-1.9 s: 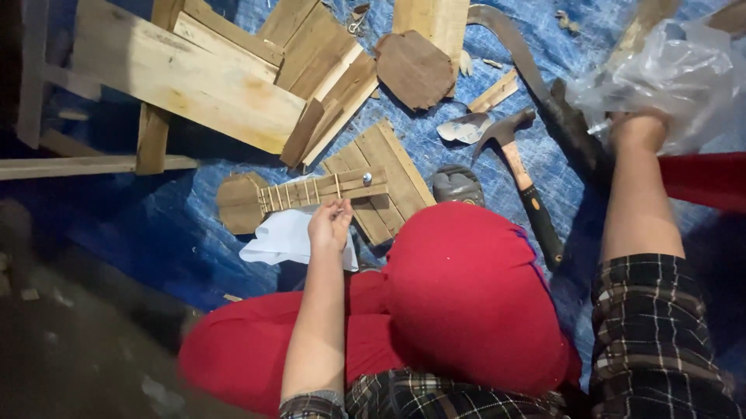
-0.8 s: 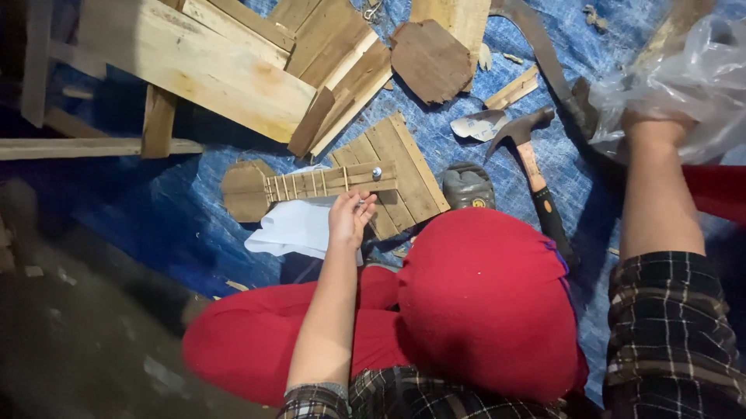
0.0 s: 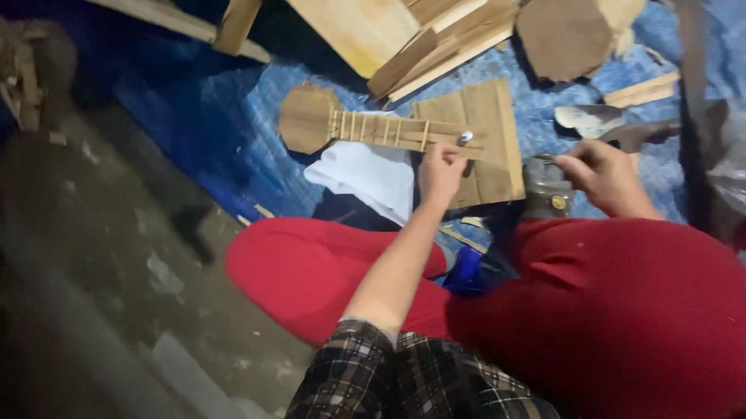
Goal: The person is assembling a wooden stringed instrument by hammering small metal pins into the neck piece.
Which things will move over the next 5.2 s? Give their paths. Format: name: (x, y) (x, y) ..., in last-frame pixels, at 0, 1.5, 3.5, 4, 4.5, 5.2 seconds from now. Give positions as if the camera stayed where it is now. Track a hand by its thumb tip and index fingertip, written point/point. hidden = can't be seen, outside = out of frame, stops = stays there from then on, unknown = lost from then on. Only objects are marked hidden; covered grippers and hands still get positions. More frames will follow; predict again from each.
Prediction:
left hand: (461, 160)/(455, 156) (496, 162)/(497, 164) (464, 137)/(461, 147) (470, 137)/(475, 140) (470, 144)/(474, 144) (468, 147)/(474, 146)
right hand: (563, 161)/(572, 168) (503, 173)/(508, 164) unknown

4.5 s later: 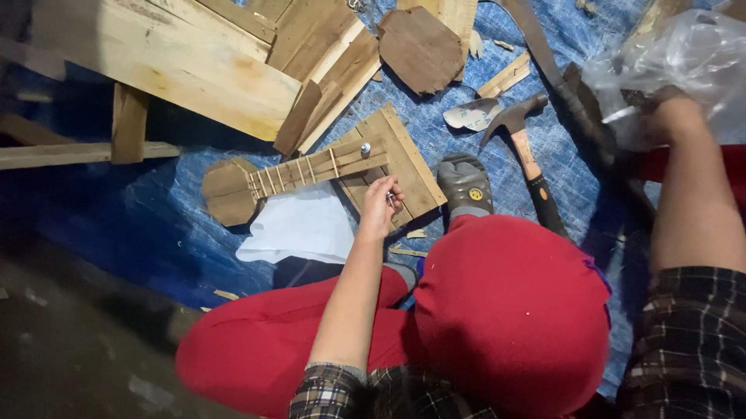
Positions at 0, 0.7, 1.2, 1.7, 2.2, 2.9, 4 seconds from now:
right hand: (648, 137)/(651, 110) (644, 120)/(652, 113) (637, 112)/(642, 108) (650, 96)/(655, 87) (651, 105)/(653, 97) (650, 101)/(669, 88) unknown

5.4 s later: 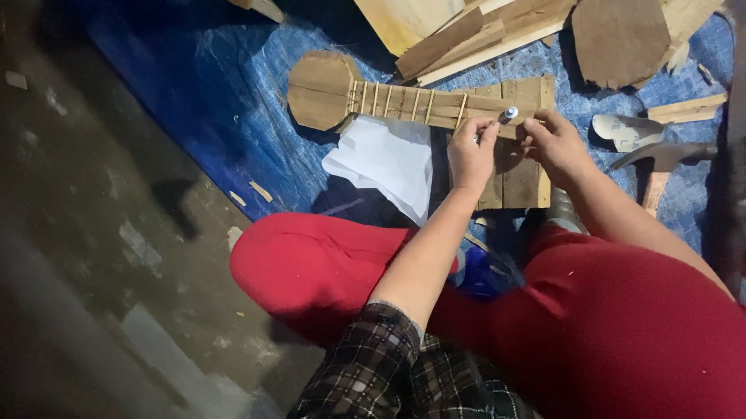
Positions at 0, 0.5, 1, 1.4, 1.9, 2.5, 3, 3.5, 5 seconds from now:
wooden stringed instrument with fretted neck: (402, 104) (411, 109) (419, 118) (492, 77) (524, 19) (535, 20) (536, 42) (529, 50) (517, 39)
metal pin with round cap: (477, 137) hidden hidden hidden hidden hidden (495, 137) hidden hidden
left hand: (497, 124)/(491, 124) (449, 137)/(446, 140) (430, 136)/(419, 141) (501, 127)/(505, 130) (504, 62)/(510, 71) (509, 55)/(511, 57) (517, 136)/(513, 132) stops
right hand: (527, 118)/(526, 115) (522, 129)/(533, 138) (538, 153)/(541, 145) (597, 207)/(597, 185) (541, 177)/(551, 146) (528, 157)/(540, 131) (513, 152)/(541, 134) (512, 157)/(540, 138) (576, 169)/(584, 154)

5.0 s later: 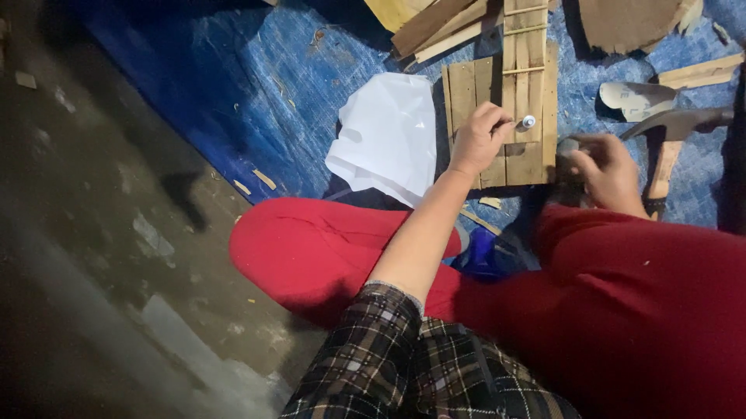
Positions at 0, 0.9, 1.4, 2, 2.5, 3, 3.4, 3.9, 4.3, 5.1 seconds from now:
claw hammer with black grip: (660, 182) (685, 182) (660, 177) (610, 166) (551, 136) (540, 148) (542, 143) (593, 131) (614, 154) (605, 192)
left hand: (509, 126)/(507, 123) (506, 129)/(503, 129) (509, 123)/(507, 124) (507, 125)/(505, 125) (502, 131)/(504, 121) (497, 134)/(498, 123) (497, 133)/(500, 122) (483, 111)/(487, 108) (468, 107)/(470, 105) (506, 107)/(504, 108)
right hand: (573, 157)/(582, 142) (664, 210)/(677, 206) unknown

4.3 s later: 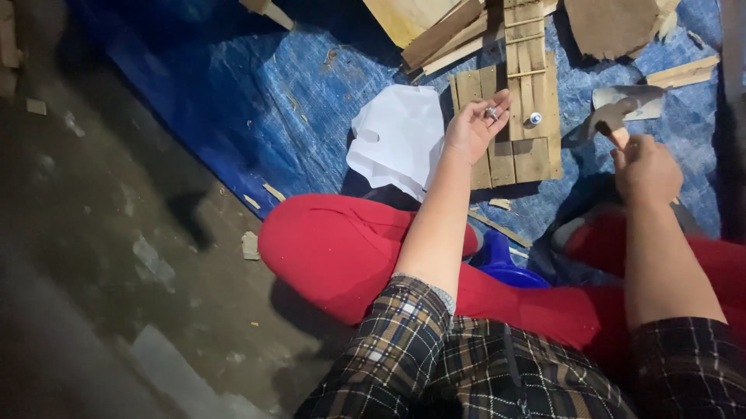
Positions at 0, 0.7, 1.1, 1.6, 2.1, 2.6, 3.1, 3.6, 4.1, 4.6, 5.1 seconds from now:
claw hammer with black grip: (625, 142) (635, 166) stops
metal pin with round cap: (492, 113) hidden hidden hidden hidden hidden hidden hidden hidden hidden (519, 123)
left hand: (481, 105)/(483, 103) (521, 101)/(519, 102) (541, 116)/(539, 113) (525, 111)/(526, 103) (496, 113)/(497, 113) (514, 133)/(502, 120) (508, 129)/(506, 120) (510, 132)/(508, 117) (513, 132)/(514, 119) stops
right hand: (617, 153)/(632, 145) (533, 118)/(539, 107) (557, 114)/(564, 99) (698, 123)/(706, 121) (684, 116)/(689, 91) (534, 120)/(530, 106) (538, 122)/(533, 110) (530, 124)/(528, 112) (530, 122)/(528, 112) (530, 121)/(529, 116) (533, 124)/(541, 109)

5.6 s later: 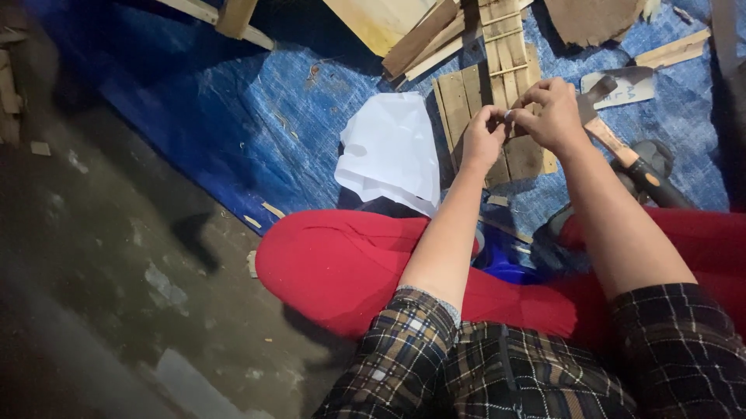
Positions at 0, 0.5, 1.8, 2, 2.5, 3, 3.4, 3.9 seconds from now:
claw hammer with black grip: (621, 152) (621, 152) (621, 152) (613, 141) (633, 107) (599, 116) (562, 136) (553, 145)
right hand: (511, 115)/(520, 110) (510, 117)/(518, 113) (587, 93)/(589, 91) (588, 136)/(612, 127) (629, 106)/(638, 99) (596, 126)/(599, 109) (559, 151)/(565, 134) (553, 156)/(557, 147)

